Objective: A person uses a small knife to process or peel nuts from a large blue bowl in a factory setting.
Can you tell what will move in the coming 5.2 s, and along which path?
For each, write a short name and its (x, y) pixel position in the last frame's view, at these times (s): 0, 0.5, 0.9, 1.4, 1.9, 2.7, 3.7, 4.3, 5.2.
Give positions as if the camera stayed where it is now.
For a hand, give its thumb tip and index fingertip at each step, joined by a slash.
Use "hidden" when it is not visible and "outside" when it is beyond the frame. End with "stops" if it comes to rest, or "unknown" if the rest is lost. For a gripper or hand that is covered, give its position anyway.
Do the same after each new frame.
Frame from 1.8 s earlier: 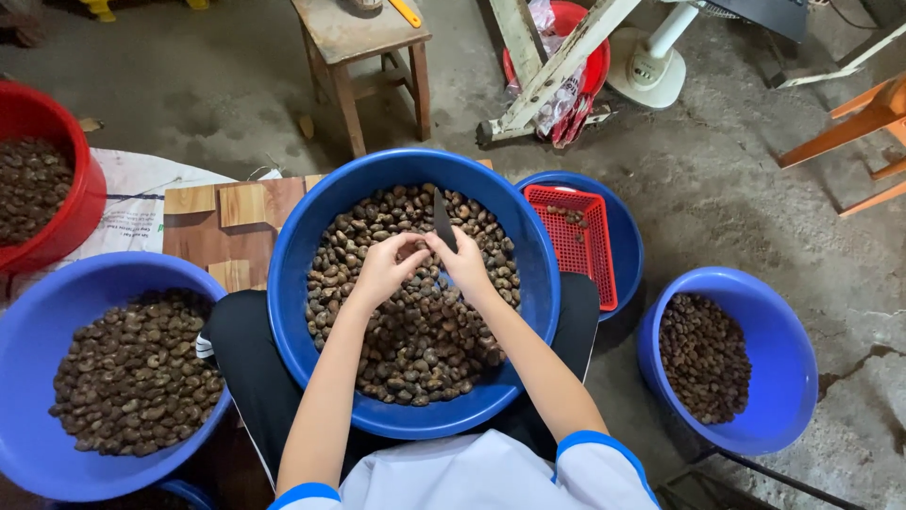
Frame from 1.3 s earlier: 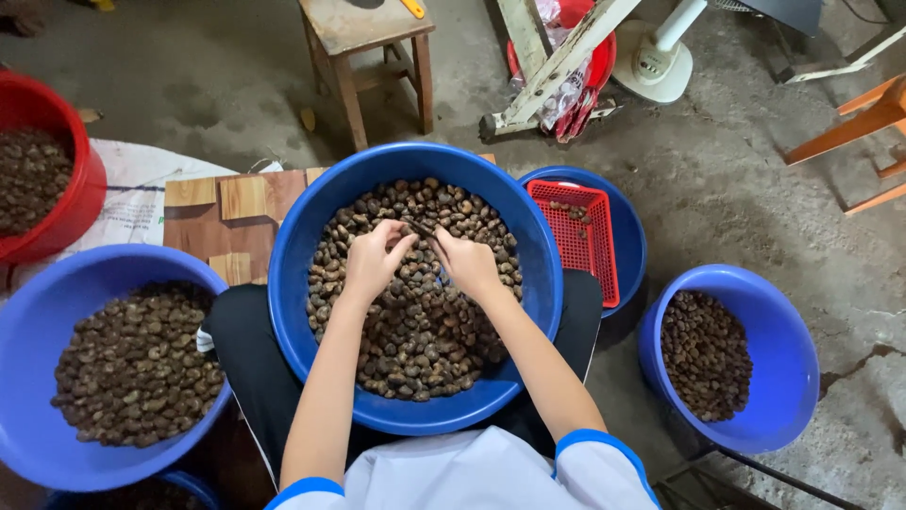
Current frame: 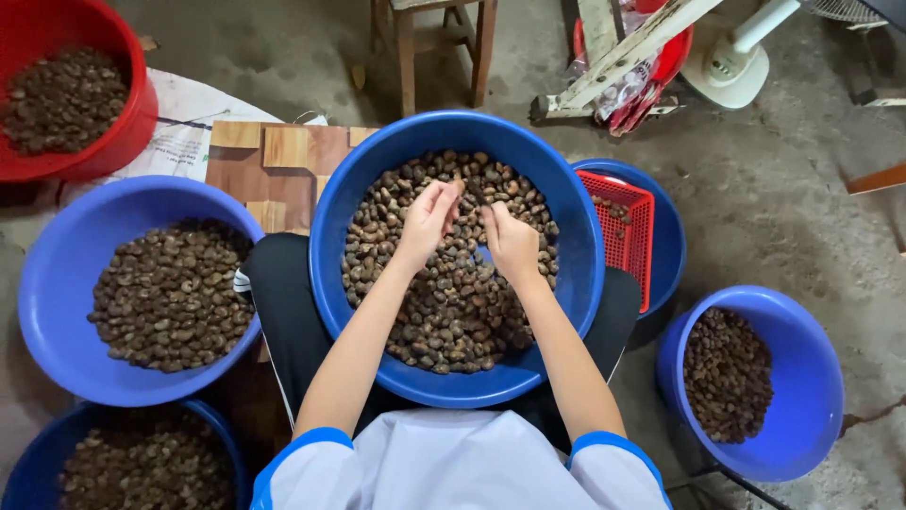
small dark knife: (480, 198) (498, 186) (503, 186) (474, 212) (480, 214) (630, 169) (593, 155) (594, 155) (468, 209)
large blue bowl of nuts: (456, 258) (456, 258) (456, 258) (456, 258) (456, 258) (452, 261) (453, 270) (454, 268) (455, 278)
small brown nut: (457, 184) (481, 214) (480, 211) (465, 215) (464, 225) hidden hidden hidden hidden
left hand: (451, 188)/(460, 201) (486, 222)/(481, 220) (486, 218)/(485, 204) (473, 228)/(472, 214) (466, 235)/(473, 223) (499, 419)/(462, 383) (477, 301)/(440, 258) (432, 235)/(443, 234) (463, 239)/(463, 229)
right hand: (484, 211)/(490, 225) (496, 197)/(489, 216) (492, 203)/(487, 217) (479, 216)/(495, 236) (463, 227)/(477, 214) (616, 172)/(616, 175) (584, 156)/(576, 177) (585, 162)/(577, 178) (465, 221)/(478, 223)

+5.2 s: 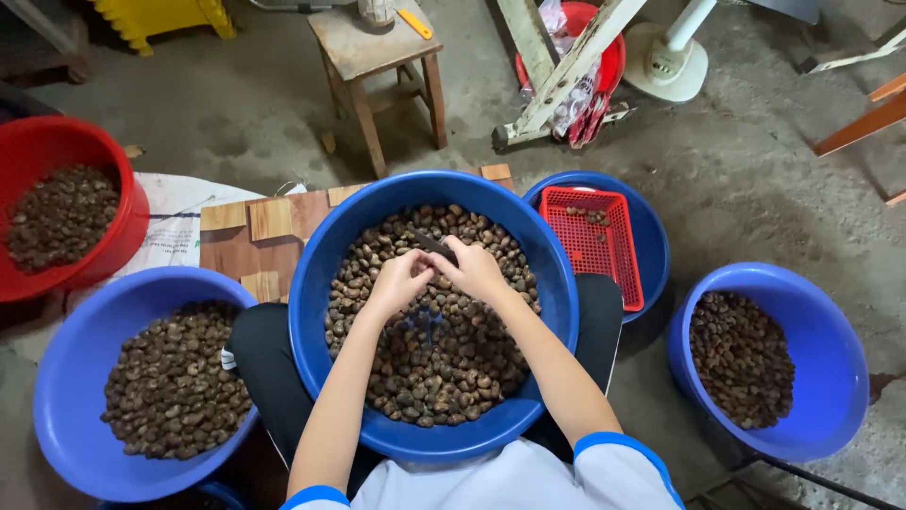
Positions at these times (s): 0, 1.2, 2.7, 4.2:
small dark knife: (432, 245) (446, 221) (452, 227) (501, 220)
left hand: (434, 273)/(433, 264) (423, 256)/(424, 246) (443, 257)/(441, 242) (447, 298)/(449, 296)
right hand: (430, 256)/(444, 256) (443, 233)/(448, 250) (444, 242)/(447, 258) (493, 227)/(502, 223)

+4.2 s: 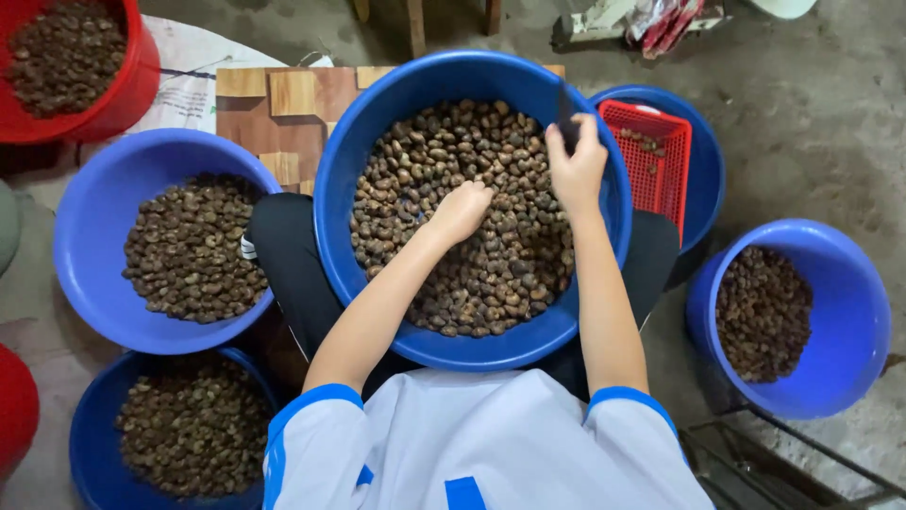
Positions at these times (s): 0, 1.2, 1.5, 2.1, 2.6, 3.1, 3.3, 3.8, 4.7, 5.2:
small dark knife: (566, 120) (504, 147) (502, 144) (511, 145) (504, 142) (501, 146) (502, 134) (510, 136) (498, 150) (506, 136)
small brown nut: hidden (469, 131) (472, 128) (489, 163) (487, 145) (479, 139) (489, 159) (491, 155) (488, 149) (494, 166)
left hand: (481, 205)/(483, 204) (461, 137)/(475, 145) (466, 136)/(478, 142) (494, 174)/(495, 165) (482, 155)/(481, 144) (472, 150)/(473, 140) (487, 167)/(489, 151) (494, 160)/(497, 155) (489, 157)/(484, 167) (496, 175)/(491, 164)
right hand: (554, 128)/(566, 125) (507, 152)/(515, 168) (505, 152)/(517, 171) (496, 154)/(498, 162) (503, 151)/(501, 159) (503, 152)/(505, 157) (497, 150)/(488, 162) (499, 156)/(487, 167) (500, 162)/(502, 162) (501, 159)/(491, 166)

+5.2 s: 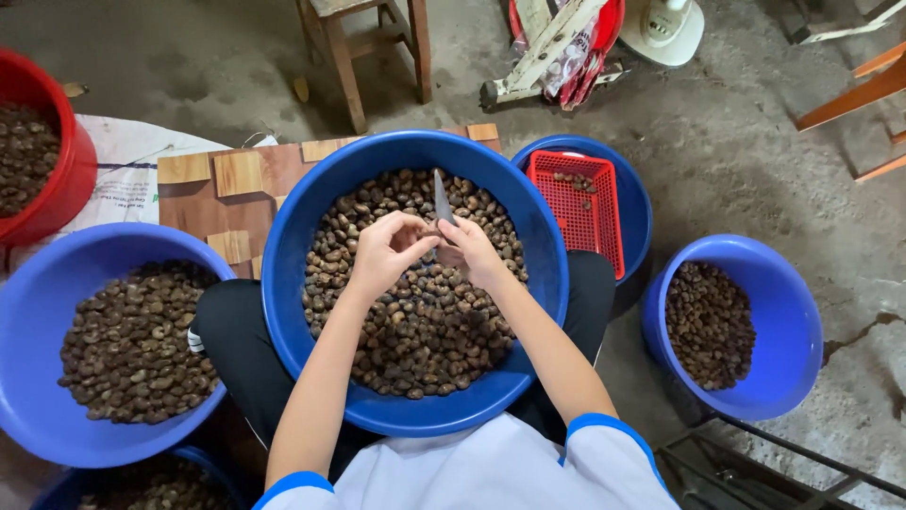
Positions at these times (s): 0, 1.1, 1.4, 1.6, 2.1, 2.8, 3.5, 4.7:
small dark knife: (442, 201) (454, 201) (610, 184) (548, 177) (445, 209) (432, 215) (459, 198) (451, 199)
small brown nut: hidden hidden hidden hidden (434, 226) (415, 209) (440, 220) (438, 230)
left hand: (435, 240)/(429, 231) (450, 243)/(440, 240) (444, 292)/(441, 269) (445, 277)/(445, 272) (437, 237)/(436, 231) (413, 217)/(413, 209) (437, 223)/(452, 233) (443, 237)/(437, 227)
right hand: (440, 222)/(432, 230) (440, 221)/(446, 220) (577, 174)/(606, 184) (524, 180)/(545, 179) (437, 223)/(441, 221) (440, 225)/(452, 234) (443, 211)/(437, 220) (444, 218)/(440, 230)

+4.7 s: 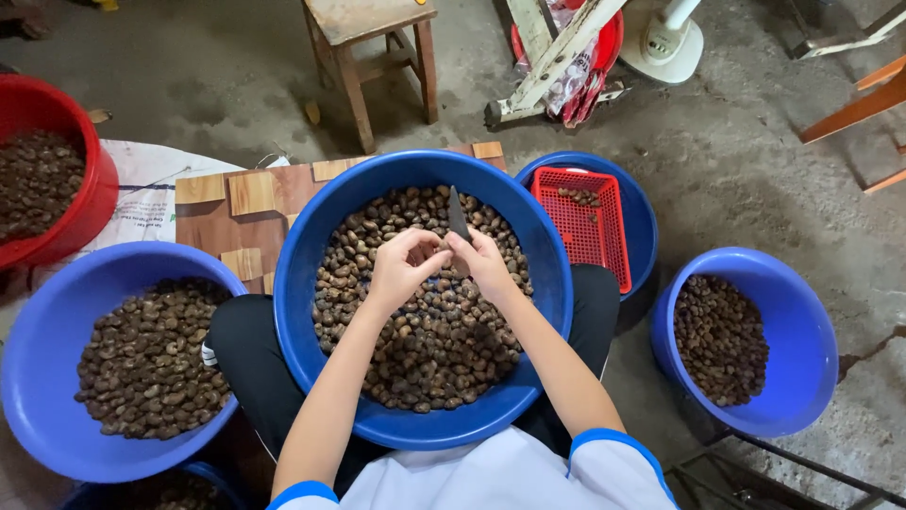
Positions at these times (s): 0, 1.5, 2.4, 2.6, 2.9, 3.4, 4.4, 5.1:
small dark knife: (457, 217) (461, 225) (452, 229) (483, 212) (478, 211) (461, 233) (436, 209) (440, 217)
left hand: (449, 253)/(444, 243) (445, 250)/(445, 238) (439, 249)/(442, 237) (445, 248)/(445, 241) (416, 258)/(414, 247) (422, 268)/(417, 262) (415, 226)/(422, 229) (424, 235)/(421, 241)
right hand: (451, 235)/(447, 247) (452, 238)/(449, 251) (439, 241)/(445, 246) (466, 229)/(471, 235) (472, 229)/(476, 226) (457, 247)/(467, 239) (440, 225)/(442, 239) (444, 224)/(449, 231)

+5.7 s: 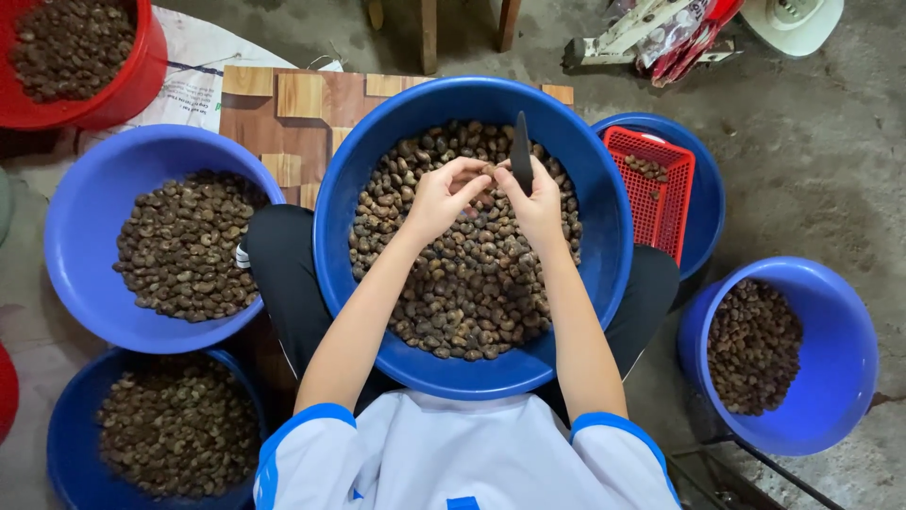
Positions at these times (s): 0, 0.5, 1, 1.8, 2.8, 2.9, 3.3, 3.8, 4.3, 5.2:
small dark knife: (521, 154) (496, 156) (511, 156) (490, 171) (716, 171) (679, 172) (571, 150) (544, 158) (516, 164) (506, 162)
small brown nut: (491, 170) (463, 150) (483, 162) (474, 166) hidden hidden hidden hidden hidden hidden
small brown nut: hidden hidden hidden hidden hidden hidden hidden hidden (490, 185) (470, 155)
left hand: (487, 181)/(492, 170) (464, 158)/(466, 145) (477, 169)/(481, 156) (478, 175)/(476, 171) (450, 191)/(420, 156) (467, 209)/(440, 176) (523, 240)/(506, 239) (460, 193)/(461, 184) (491, 193)/(493, 178) (468, 163)/(468, 151)
right hand: (502, 169)/(501, 169) (502, 170)/(511, 189) (508, 167)/(510, 186) (494, 183)/(507, 190) (677, 155)/(704, 164) (659, 150)/(693, 155) (559, 163)/(568, 162) (537, 173)/(546, 171) (498, 180)/(502, 188) (505, 180)/(512, 188)

